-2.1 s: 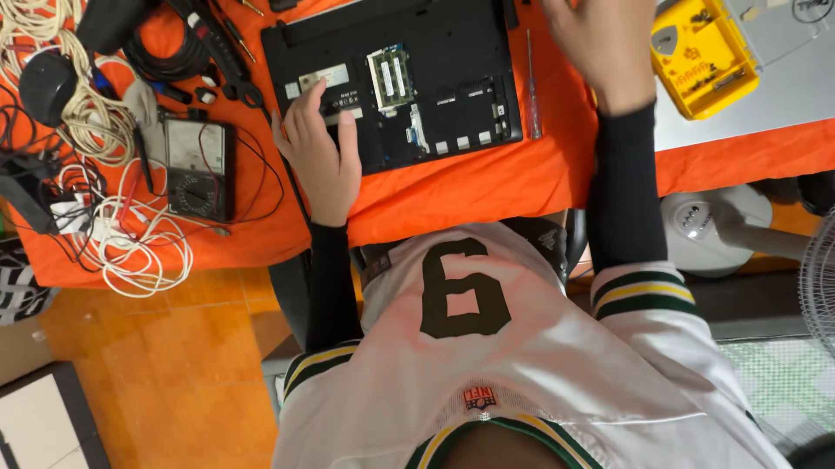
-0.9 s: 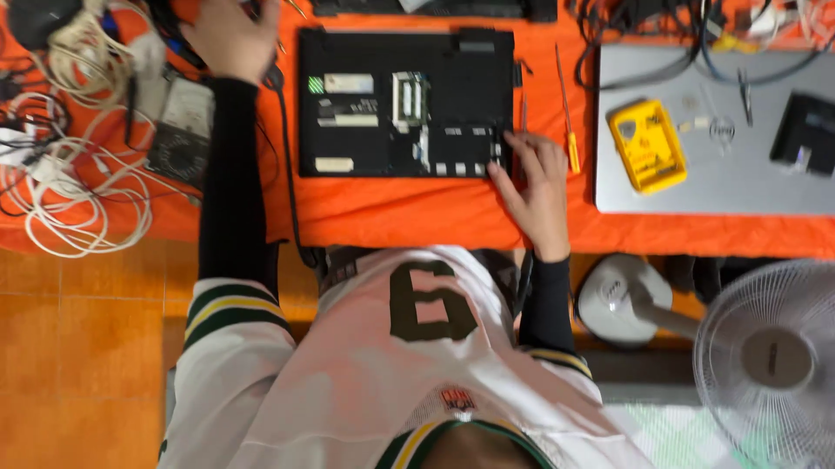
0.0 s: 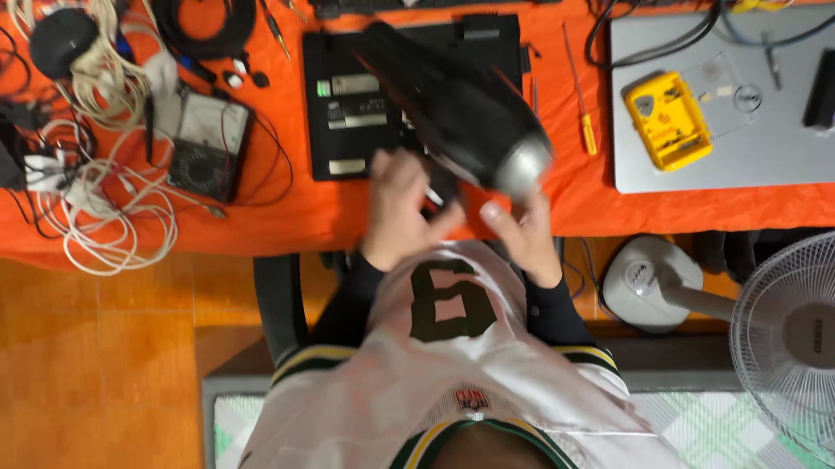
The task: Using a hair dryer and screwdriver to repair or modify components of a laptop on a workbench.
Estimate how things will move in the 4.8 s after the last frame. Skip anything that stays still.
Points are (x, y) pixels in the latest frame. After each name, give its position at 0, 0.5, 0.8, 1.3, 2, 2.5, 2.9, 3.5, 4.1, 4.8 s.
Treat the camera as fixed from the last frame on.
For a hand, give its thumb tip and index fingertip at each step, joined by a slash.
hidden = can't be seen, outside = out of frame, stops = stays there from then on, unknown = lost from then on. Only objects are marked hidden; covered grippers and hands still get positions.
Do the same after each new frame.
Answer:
black hair dryer: (457, 115) (558, 171) (622, 159) (621, 163) (559, 151) (565, 143) (557, 144) (560, 141) (554, 139) (544, 137)
left hand: (462, 201)/(438, 177) (462, 223)/(449, 196) (381, 131)/(341, 95) (382, 119)/(332, 79) (355, 115)/(335, 83) (358, 117)/(340, 87) (359, 117)/(342, 89) (360, 115)/(345, 89) stops
right hand: (494, 204)/(501, 163) (514, 196)/(505, 192) (571, 183)/(558, 190) (578, 201)/(583, 201) (527, 182)/(532, 188) (529, 174)/(534, 184) (521, 177)/(528, 188) (525, 173)/(531, 182) (521, 172)/(527, 183) (514, 174)/(520, 184)

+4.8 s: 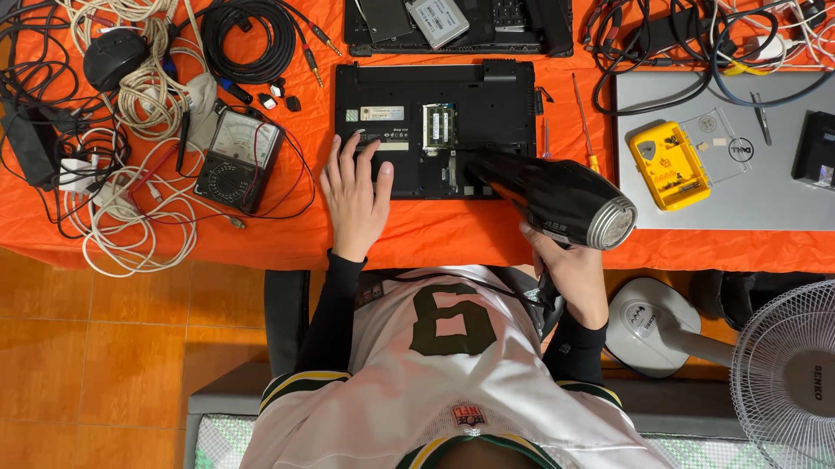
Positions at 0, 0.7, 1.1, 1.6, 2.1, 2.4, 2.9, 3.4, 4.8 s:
black hair dryer: (558, 198) (563, 199) (559, 198) (554, 199) (553, 197) (550, 197) (545, 198) (542, 196) (537, 196)
right hand: (526, 228)/(531, 238) (528, 230)/(534, 236) (526, 227)/(532, 234) (522, 228)/(528, 236) (520, 226)/(525, 234) (517, 226)/(520, 231) (514, 228)/(519, 233) (512, 228)/(517, 232) (508, 227)/(511, 226)

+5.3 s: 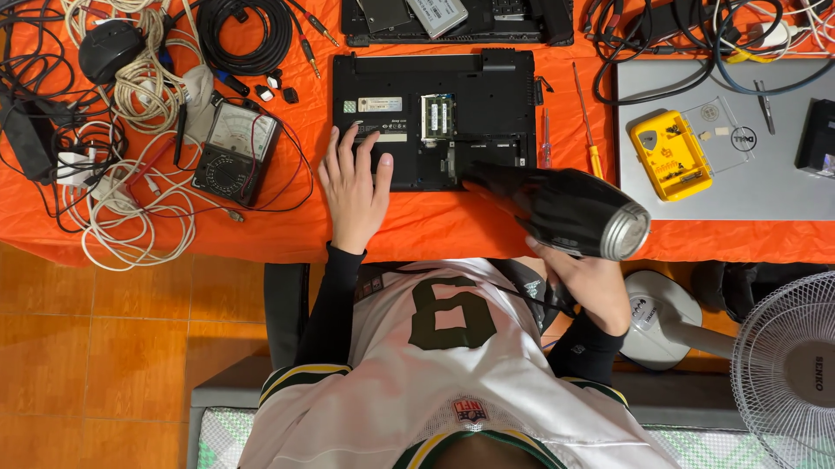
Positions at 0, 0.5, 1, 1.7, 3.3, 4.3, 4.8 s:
black hair dryer: (566, 211) (621, 231) (637, 230) (637, 228) (580, 189) (571, 189) (564, 190)
right hand: (534, 243)/(541, 242) (572, 261)/(577, 249) (588, 260)/(595, 254) (594, 254)/(599, 254) (541, 218)/(547, 225) (535, 219)/(538, 227) (529, 219)/(532, 226)

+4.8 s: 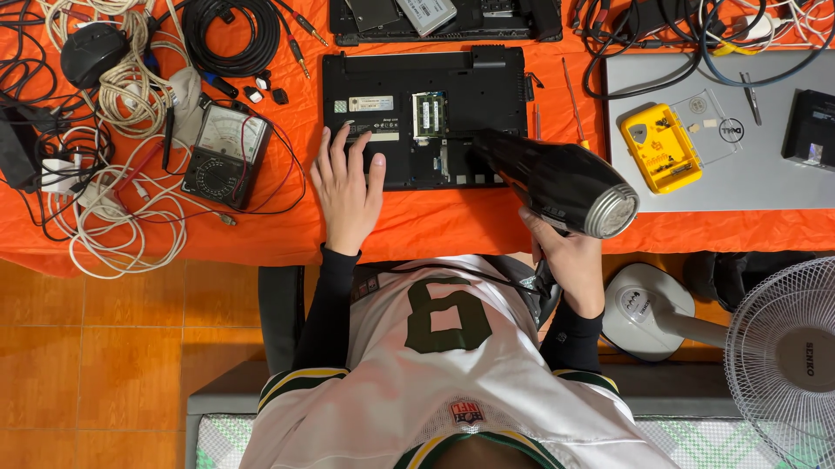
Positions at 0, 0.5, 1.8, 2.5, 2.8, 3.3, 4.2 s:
black hair dryer: (558, 184) (543, 185) (525, 187) (536, 185) (522, 185) (511, 195) (568, 226)
right hand: (525, 214)/(528, 220) (513, 217)/(518, 224) (498, 222)/(498, 216) (502, 218)/(504, 219) (497, 221)/(499, 220) (488, 235)/(488, 232) (542, 260)/(542, 231)

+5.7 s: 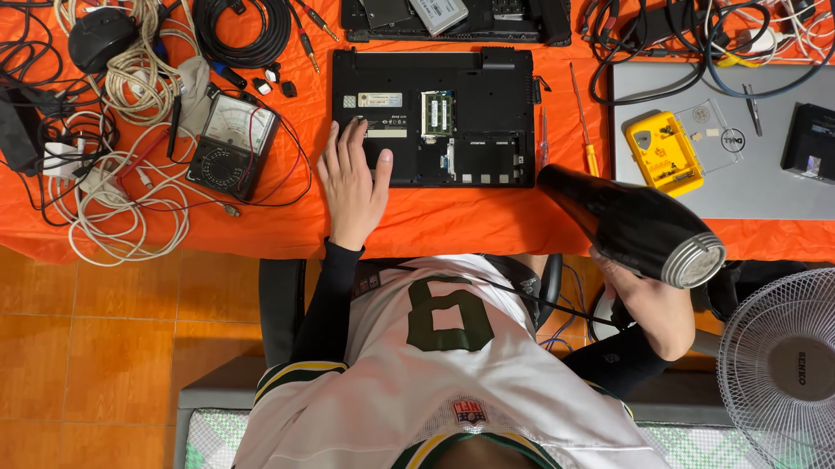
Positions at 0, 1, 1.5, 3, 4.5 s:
black hair dryer: (634, 227) (602, 192) (598, 187) (537, 189) outside
left hand: (387, 154)/(364, 125) (385, 154)/(362, 126) (385, 154)/(361, 126) (385, 154)/(360, 123) (154, 139)/(167, 100)
right hand: (597, 254)/(601, 253) (561, 220)/(566, 221) (556, 214)/(561, 214) (509, 219)/(514, 220) outside

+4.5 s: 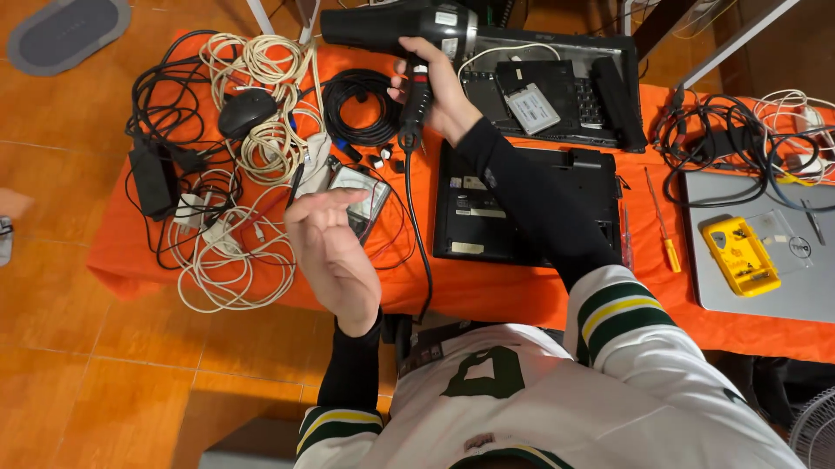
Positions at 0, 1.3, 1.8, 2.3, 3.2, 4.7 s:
black hair dryer: (407, 34) (392, 101) stops
yellow-handled screwdriver: (663, 224) (663, 224) (663, 224) (663, 224) (777, 216) (631, 214)
left hand: (311, 231)/(325, 199) (556, 250)/(556, 226) (556, 227)/(554, 204) (549, 246)/(551, 201) (534, 256)/(552, 208) (532, 260)/(546, 223)
right hand: (405, 37)/(407, 55) (604, 193)/(600, 175) (640, 203)/(647, 186) (658, 256)/(671, 249) (751, 226)/(761, 225) (639, 226)/(654, 198)

